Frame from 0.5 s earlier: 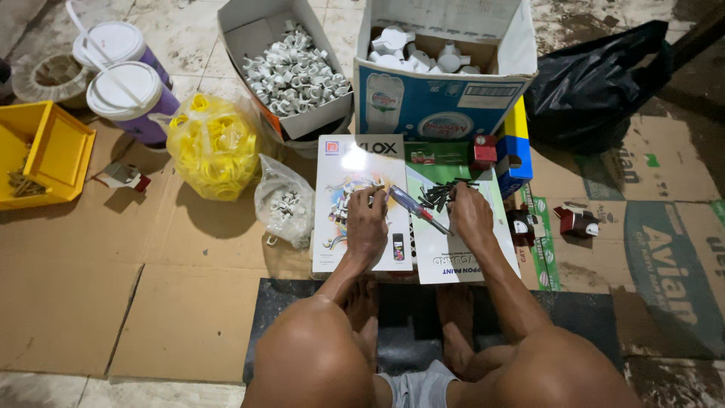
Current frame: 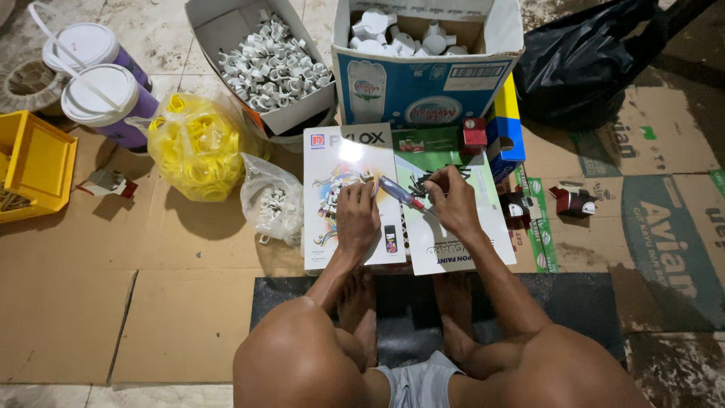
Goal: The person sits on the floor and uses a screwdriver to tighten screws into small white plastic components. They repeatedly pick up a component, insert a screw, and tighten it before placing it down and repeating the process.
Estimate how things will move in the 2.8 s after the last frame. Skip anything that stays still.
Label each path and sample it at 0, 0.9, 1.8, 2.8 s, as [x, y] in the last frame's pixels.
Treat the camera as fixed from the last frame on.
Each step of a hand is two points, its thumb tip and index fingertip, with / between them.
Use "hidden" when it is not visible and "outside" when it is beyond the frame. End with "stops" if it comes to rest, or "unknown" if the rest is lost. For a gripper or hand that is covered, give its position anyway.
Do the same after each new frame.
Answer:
black screw: [424, 185] [395, 192] stops
left hand: [373, 200]/[374, 184] [383, 205]/[388, 186] [387, 207]/[393, 192] [391, 209]/[394, 195]
right hand: [427, 183]/[433, 178] [401, 194]/[402, 189] [399, 191]/[399, 189] [394, 199]/[397, 200]

